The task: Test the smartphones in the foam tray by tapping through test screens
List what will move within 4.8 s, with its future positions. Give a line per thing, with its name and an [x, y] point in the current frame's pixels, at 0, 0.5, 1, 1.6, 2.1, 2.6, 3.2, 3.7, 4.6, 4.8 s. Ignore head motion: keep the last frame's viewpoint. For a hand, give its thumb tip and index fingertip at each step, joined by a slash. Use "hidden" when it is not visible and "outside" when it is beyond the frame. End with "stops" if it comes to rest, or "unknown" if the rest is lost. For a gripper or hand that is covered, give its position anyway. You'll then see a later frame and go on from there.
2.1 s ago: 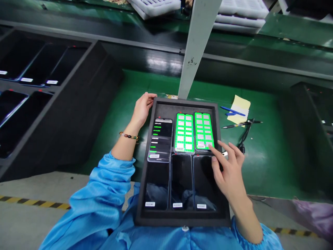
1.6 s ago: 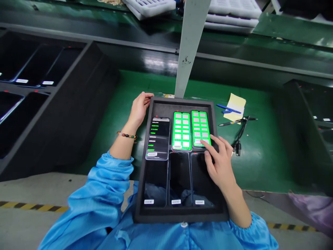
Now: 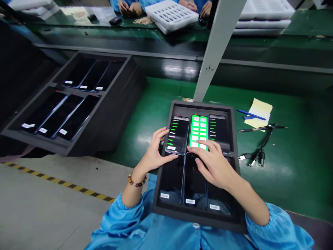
smartphone with white label: [177, 135] [177, 134] [177, 133] [179, 129] [181, 124] stops
left hand: [177, 156]/[170, 131] [175, 154]/[169, 130] [175, 153]/[169, 129] [179, 150]/[173, 121] [178, 131]/[179, 124] [173, 122]/[181, 120] [176, 115]/[181, 107] [171, 142]/[179, 132] [179, 141]/[189, 135] [181, 131]/[189, 124]
right hand: [198, 159]/[187, 151] [217, 156]/[225, 137] [212, 155]/[222, 134] [204, 150]/[218, 123] [224, 135]/[220, 126] [210, 131]/[201, 125] [222, 126]/[215, 117] stops

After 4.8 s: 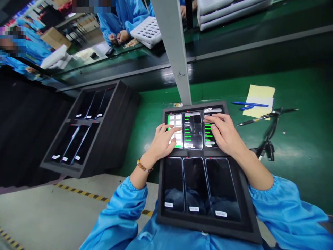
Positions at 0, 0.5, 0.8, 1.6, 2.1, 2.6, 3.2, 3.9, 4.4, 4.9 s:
left hand: [175, 138]/[182, 129] [175, 122]/[181, 114] [168, 123]/[172, 116] [171, 151]/[175, 141] [168, 151]/[173, 141] [175, 146]/[182, 138] [173, 138]/[180, 133] [165, 139]/[171, 132] [168, 135]/[173, 129] [168, 132]/[173, 125]

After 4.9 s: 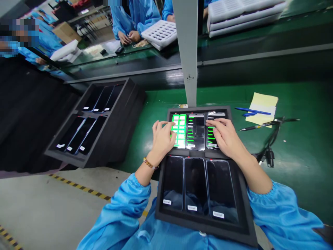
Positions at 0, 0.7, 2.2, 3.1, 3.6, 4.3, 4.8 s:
left hand: [172, 131]/[178, 125] [174, 125]/[179, 121] [185, 133]/[194, 128] [170, 127]/[177, 120] [169, 129]/[175, 126] [168, 127]/[175, 124] [175, 129]/[182, 124]
right hand: [215, 130]/[205, 121] [215, 129]/[206, 120] [225, 126]/[217, 118] [207, 135]/[199, 127] [211, 137]/[202, 130] [222, 129]/[214, 124] [223, 129]/[216, 120]

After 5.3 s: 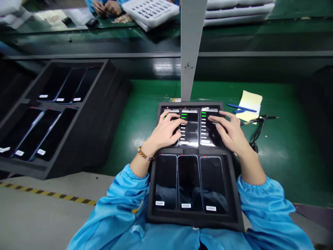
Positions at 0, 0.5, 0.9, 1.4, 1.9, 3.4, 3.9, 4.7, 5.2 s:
left hand: [178, 130]/[187, 124] [178, 131]/[187, 125] [178, 131]/[188, 124] [173, 123]/[178, 121] [162, 119]/[170, 117] [165, 124]/[169, 121] [170, 130]/[169, 113] [217, 106]/[209, 106] [217, 107]/[205, 114]
right hand: [217, 125]/[209, 117] [218, 125]/[210, 116] [216, 126]/[209, 118] [217, 125]/[212, 115] [216, 126]/[211, 116] [203, 133]/[193, 125] [222, 128]/[221, 114] [262, 122]/[263, 123] [260, 123]/[261, 127]

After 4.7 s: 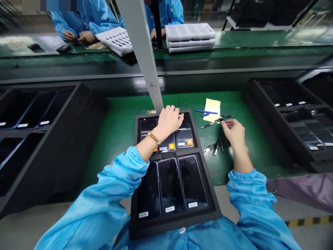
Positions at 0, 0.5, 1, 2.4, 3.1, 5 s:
short black USB adapter cable: [219, 136] [218, 137] [220, 135] [218, 155] [214, 146] [208, 156]
left hand: [184, 114]/[180, 114] [185, 114]/[177, 121] unknown
right hand: [222, 122]/[224, 123] [222, 123]/[224, 126] [229, 119]/[229, 122] [198, 158]/[198, 157] [192, 150]/[193, 150] unknown

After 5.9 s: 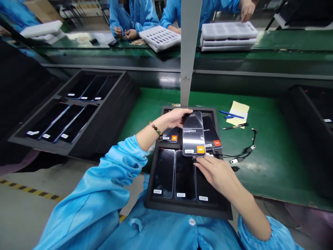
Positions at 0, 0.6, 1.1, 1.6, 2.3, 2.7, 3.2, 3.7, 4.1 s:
short black USB adapter cable: [254, 140] [254, 140] [264, 146] [267, 160] [204, 159] [203, 159] [204, 160] [202, 160] [204, 163]
left hand: [193, 111]/[194, 114] [190, 114]/[189, 118] [194, 112]/[186, 120] [182, 111]/[177, 114] [178, 104]/[167, 110] [178, 107]/[167, 114] [177, 108]/[168, 114] [179, 110]/[170, 116] [179, 111]/[172, 118]
right hand: [196, 164]/[196, 164] [232, 140]/[231, 145] [265, 128]/[265, 134] [264, 151]/[263, 151] [173, 155]/[180, 156] [171, 154]/[179, 156] [171, 155]/[179, 157] [169, 154]/[179, 156] [170, 154]/[179, 154]

